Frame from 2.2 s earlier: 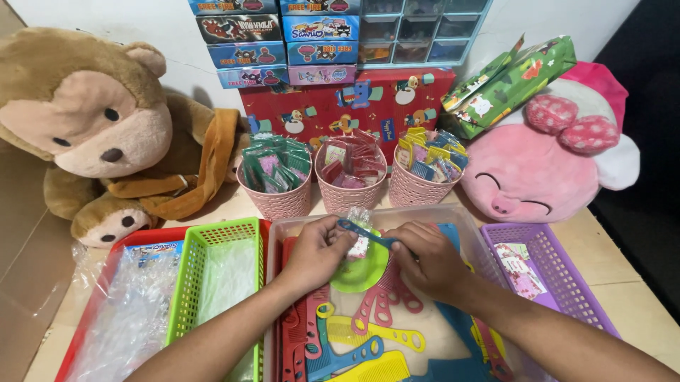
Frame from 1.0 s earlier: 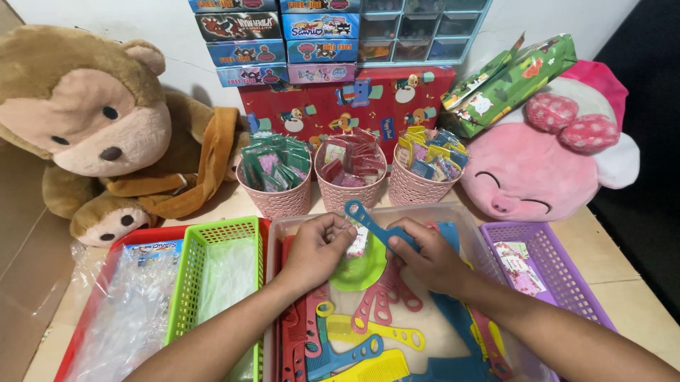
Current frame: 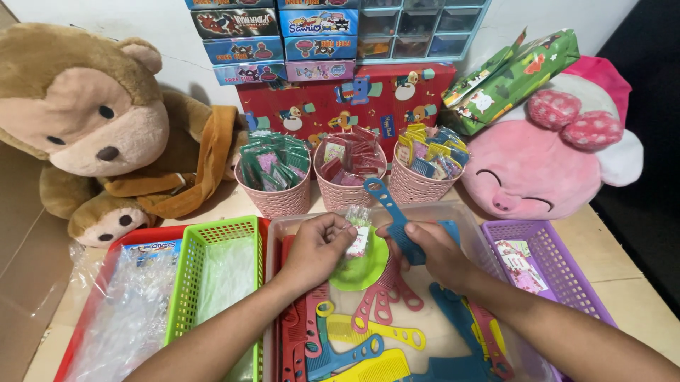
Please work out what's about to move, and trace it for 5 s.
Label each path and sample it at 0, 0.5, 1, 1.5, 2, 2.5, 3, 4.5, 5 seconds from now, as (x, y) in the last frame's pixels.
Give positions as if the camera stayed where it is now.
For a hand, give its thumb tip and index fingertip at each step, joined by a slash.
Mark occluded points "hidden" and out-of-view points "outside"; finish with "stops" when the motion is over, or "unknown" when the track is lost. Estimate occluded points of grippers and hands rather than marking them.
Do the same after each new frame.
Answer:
blue plastic comb: (398, 220) (395, 219) (391, 220) (398, 217) (411, 221) (418, 211) (435, 199) (421, 202) (418, 204)
clear plastic sleeve with floral label: (357, 233) (360, 235) (362, 237) (362, 239) (359, 238) (366, 245) (365, 246) (369, 255) (369, 256)
left hand: (352, 231)/(354, 234) (356, 236)/(356, 235) (356, 239)/(357, 237) (357, 241)/(360, 239) (357, 238)/(360, 238) (363, 246)/(364, 248) (364, 244)/(362, 253) (370, 247)/(366, 254) (370, 248)/(366, 255)
right hand: (405, 221)/(390, 260) (406, 218)/(391, 257) (398, 230)/(399, 223) (396, 232)/(396, 231) (397, 232)/(396, 220) (410, 219)/(403, 214) (427, 203)/(420, 208) (415, 210)/(407, 213) (414, 209)/(407, 217)

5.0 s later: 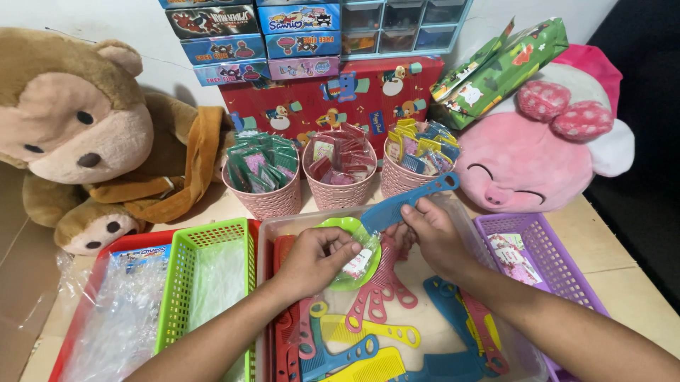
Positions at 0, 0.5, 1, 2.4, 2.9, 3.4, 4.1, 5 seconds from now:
blue plastic comb: (408, 201) (404, 206) (400, 209) (388, 211) (384, 212) (381, 219) (374, 225) (367, 252)
clear plastic sleeve with floral label: (359, 256) (355, 255) (360, 250) (364, 247) (366, 243) (369, 244) (369, 242) (367, 252)
left hand: (359, 247)/(356, 255) (355, 244)/(353, 251) (356, 256)/(358, 250) (362, 259)/(360, 246) (364, 259)/(360, 241) (360, 260)/(362, 240) (360, 261)/(361, 234) (357, 251)/(363, 238)
right hand: (404, 206)/(398, 215) (400, 211)/(395, 222) (393, 217)/(399, 232) (387, 222)/(395, 214) (386, 230)/(392, 217) (397, 215)/(418, 183) (388, 225)/(405, 178) (395, 214)/(392, 213)

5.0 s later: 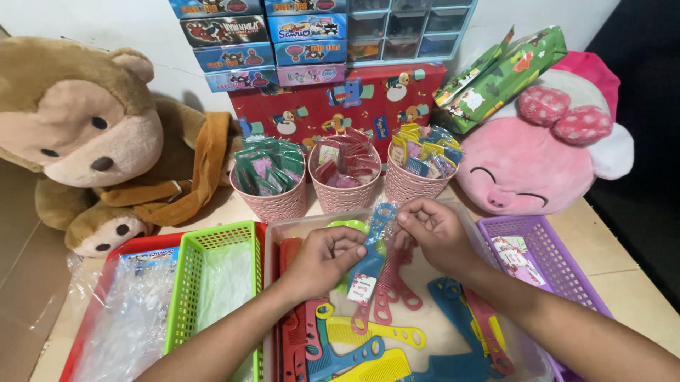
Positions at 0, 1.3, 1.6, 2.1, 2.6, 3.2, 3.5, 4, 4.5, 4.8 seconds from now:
blue plastic comb: (373, 253) (366, 261) (381, 271) (376, 272) (369, 271) (369, 276) (369, 275) (363, 277) (363, 283) (358, 285)
clear plastic sleeve with floral label: (373, 253) (366, 259) (381, 264) (376, 270) (369, 270) (369, 275) (369, 274) (363, 276) (363, 280) (358, 283)
left hand: (363, 251)/(369, 239) (357, 236)/(367, 233) (363, 244)/(359, 228) (369, 252)/(368, 237) (361, 242)/(370, 239) (360, 243)/(357, 240) (359, 243)/(360, 235) (357, 237)/(355, 234) (365, 242)/(365, 232) (362, 239)/(364, 239)
right hand: (401, 215)/(397, 214) (385, 226)/(384, 223) (383, 228)/(382, 233) (373, 238)/(359, 240) (378, 241)/(380, 227) (378, 238)/(380, 242) (379, 235)/(380, 240) (378, 235)/(380, 239) (375, 240)/(377, 244) (373, 238)/(369, 247)

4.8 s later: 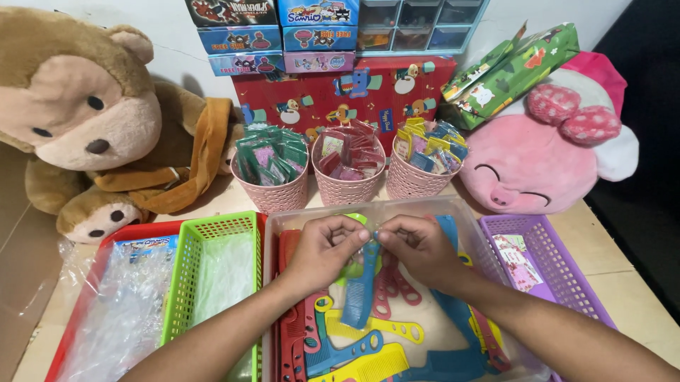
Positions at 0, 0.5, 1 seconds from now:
blue plastic comb: (362, 281) (349, 284) (345, 279)
clear plastic sleeve with floral label: (362, 279) (352, 279) (346, 277)

